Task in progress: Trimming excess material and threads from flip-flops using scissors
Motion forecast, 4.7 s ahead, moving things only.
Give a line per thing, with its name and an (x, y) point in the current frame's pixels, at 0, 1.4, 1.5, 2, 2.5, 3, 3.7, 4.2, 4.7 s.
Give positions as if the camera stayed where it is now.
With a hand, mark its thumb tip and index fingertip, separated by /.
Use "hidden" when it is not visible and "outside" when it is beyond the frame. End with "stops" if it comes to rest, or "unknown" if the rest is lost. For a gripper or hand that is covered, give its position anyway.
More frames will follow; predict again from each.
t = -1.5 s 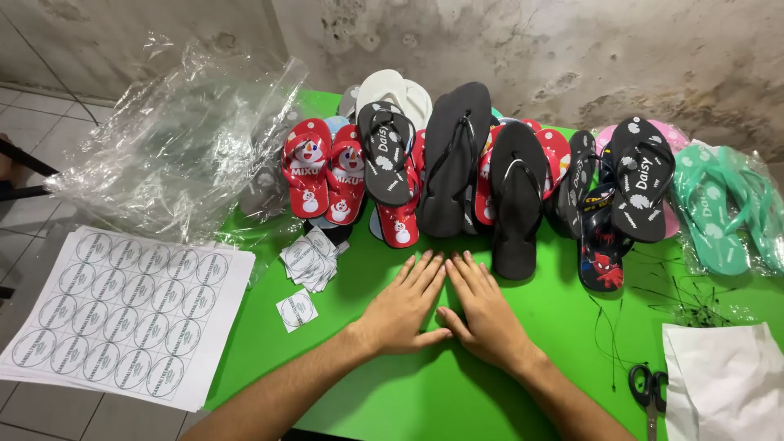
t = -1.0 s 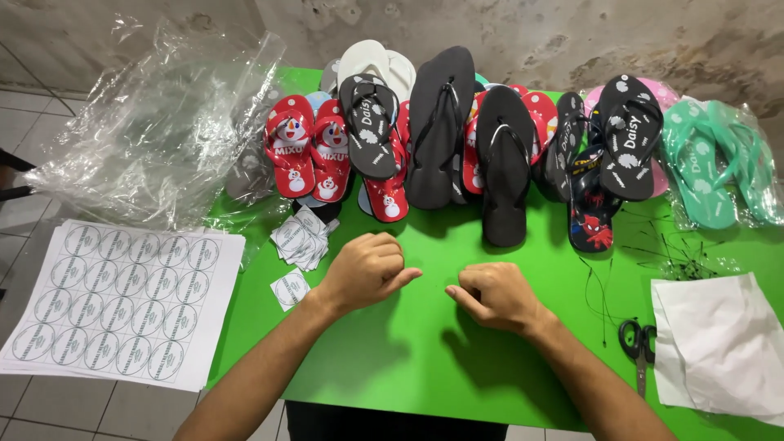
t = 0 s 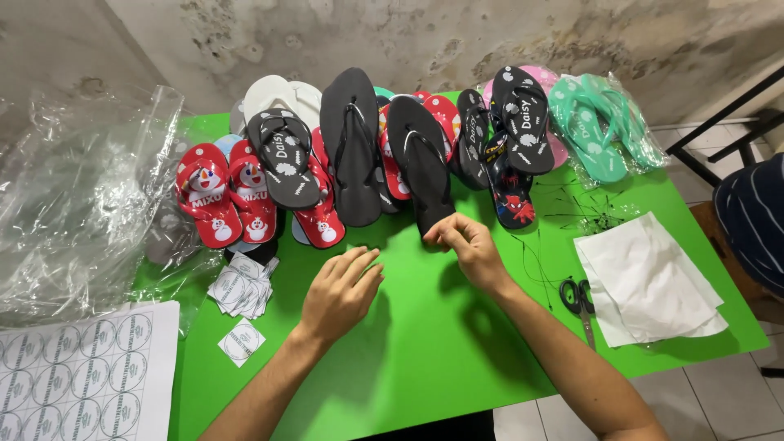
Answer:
plain black flip-flop: (420, 165) (378, 180) (386, 184) (370, 193) (383, 192) (383, 193) (361, 182) (344, 187) (337, 191)
black-handled scissors: (582, 307) (582, 307) (582, 307) (580, 302) (568, 302) (589, 268) (447, 202) (411, 246) (407, 260)
left hand: (382, 276)/(382, 266) (381, 237)/(368, 221) (384, 242)/(365, 208) (382, 247)/(373, 222) (384, 245)/(376, 220) (385, 244)/(375, 221) (347, 224)/(345, 198) (366, 232)/(345, 199) (370, 231)/(350, 217)
right hand: (439, 224)/(437, 242) (391, 279)/(426, 205) (396, 294)/(421, 218) (570, 305)/(581, 297) (563, 306)/(584, 296) (610, 264)/(584, 214) (462, 205)/(469, 205) (431, 251)/(428, 248) (404, 281)/(394, 255)

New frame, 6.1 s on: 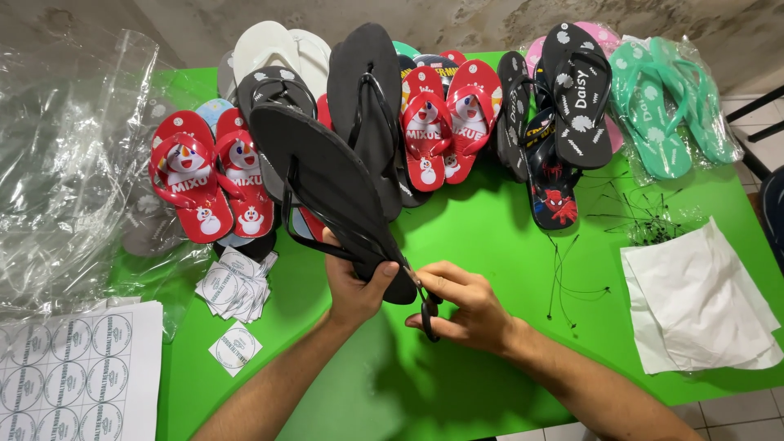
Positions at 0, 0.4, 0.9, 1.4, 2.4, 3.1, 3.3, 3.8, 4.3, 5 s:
plain black flip-flop: (331, 196) (325, 199) (330, 198) (327, 202) (324, 205) (333, 200) (330, 200) (352, 196) (359, 190) (352, 190)
left hand: (395, 258)/(362, 249) (392, 259)/(359, 241) (393, 260)/(362, 237) (392, 264)/(360, 231) (393, 265)/(377, 249) (393, 260)/(369, 241) (393, 261)/(368, 236) (402, 264)/(375, 247) stops
right hand: (406, 315)/(406, 281) (407, 312)/(406, 286) (410, 321)/(412, 290) (406, 312)/(407, 290) (413, 308)/(415, 292) (411, 307)/(413, 288) (413, 313)/(418, 285) (410, 311)/(413, 277) (411, 311)/(421, 275) (408, 317)/(419, 276)

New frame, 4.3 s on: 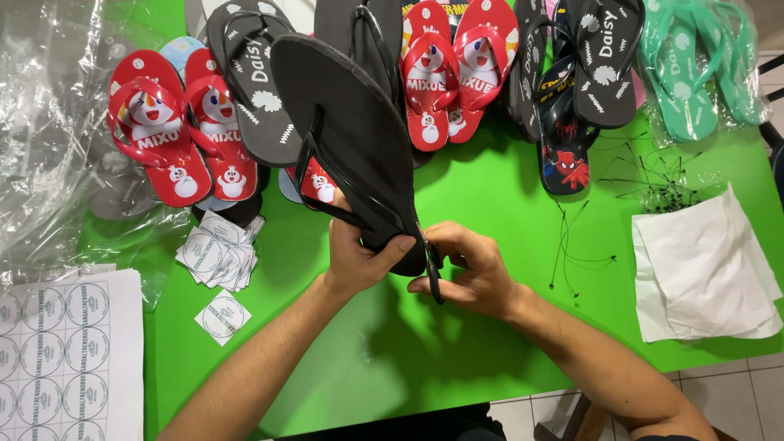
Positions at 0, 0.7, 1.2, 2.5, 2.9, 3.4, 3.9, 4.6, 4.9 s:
left hand: (404, 229)/(374, 212) (406, 234)/(376, 211) (407, 236)/(379, 214) (413, 244)/(382, 213) (407, 241)/(382, 216) (407, 244)/(383, 216) (413, 245)/(388, 214) (413, 251)/(394, 219) (415, 250)/(388, 210)
right hand: (410, 282)/(421, 243) (407, 289)/(420, 245) (414, 279)/(427, 241) (409, 286)/(424, 248) (415, 288)/(429, 245) (408, 289)/(422, 250) (410, 296)/(424, 252) (411, 302)/(427, 259) (408, 294)/(421, 253)

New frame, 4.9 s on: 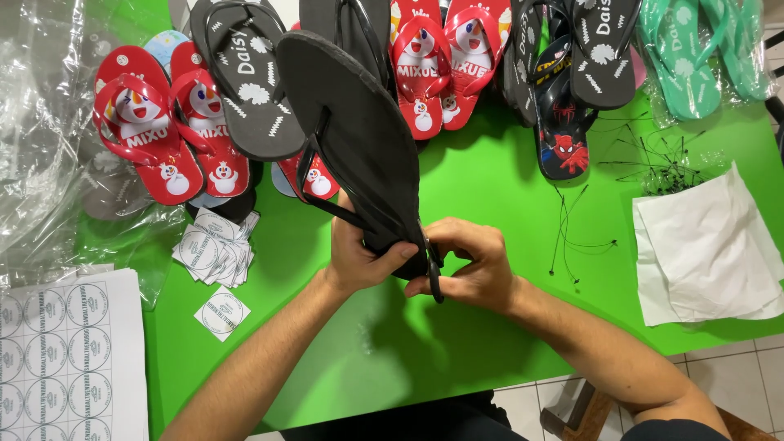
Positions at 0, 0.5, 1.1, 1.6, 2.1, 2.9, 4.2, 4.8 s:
plain black flip-flop: (356, 147) (351, 142) (351, 146) (349, 150) (349, 152) (326, 151) (316, 149) (323, 152)
left hand: (409, 243)/(381, 203) (405, 238)/(377, 201) (409, 239)/(377, 198) (411, 239)/(378, 209) (410, 236)/(376, 209) (395, 231)/(364, 204) (394, 227)/(361, 203) (394, 229)/(360, 209)
right hand: (404, 287)/(415, 246) (415, 285)/(424, 247) (404, 291)/(409, 252) (407, 297)/(414, 252) (406, 293)/(414, 256) (399, 297)/(407, 259) (402, 303)/(409, 266) (409, 289)/(415, 260)

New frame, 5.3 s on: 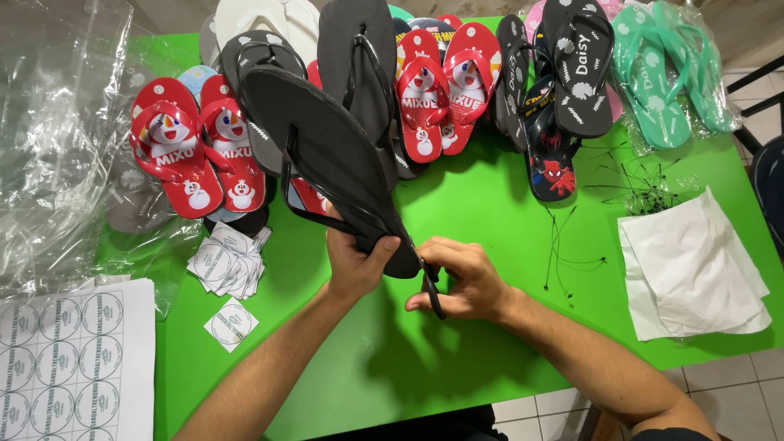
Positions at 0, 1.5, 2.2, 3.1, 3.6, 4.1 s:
plain black flip-flop: (328, 165) (328, 164) (409, 240) (355, 181) (352, 179) (316, 229)
black-handled scissors: (429, 278) (430, 277) (533, 186) (473, 223) (482, 219) (449, 236)
left hand: (394, 231)/(365, 218) (393, 232)/(368, 218) (357, 266)/(369, 276) (305, 211)/(338, 252) (427, 275)/(414, 222) (419, 283)/(411, 256)
right hand: (401, 303)/(410, 272) (405, 301)/(417, 275) (532, 189)/(525, 170) (445, 245)/(455, 218) (458, 232)/(459, 212) (430, 247)/(430, 239)

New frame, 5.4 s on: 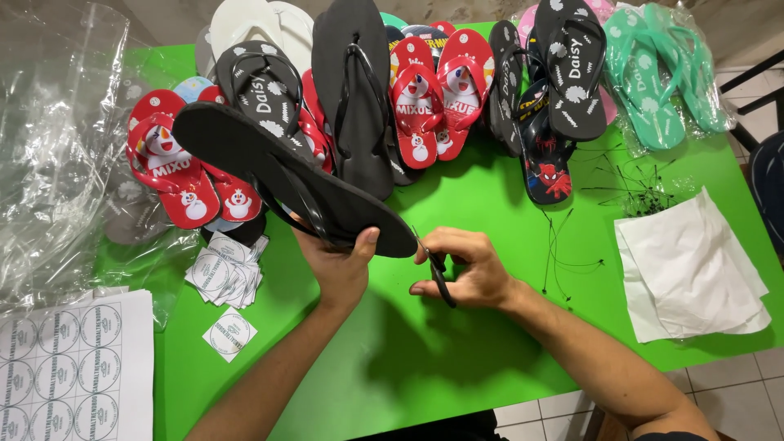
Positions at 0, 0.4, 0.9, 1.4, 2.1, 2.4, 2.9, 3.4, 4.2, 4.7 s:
plain black flip-flop: (294, 184) (302, 188) (306, 193) (301, 194) (305, 192) (303, 192) (302, 194) (306, 195) stops
left hand: (380, 231)/(325, 205) (381, 232)/(335, 212) (389, 240)/(340, 213) (379, 236)/(350, 209) (383, 238)/(345, 205) (377, 239)/(344, 207) (378, 235)/(349, 212) (387, 239)/(359, 223) stops

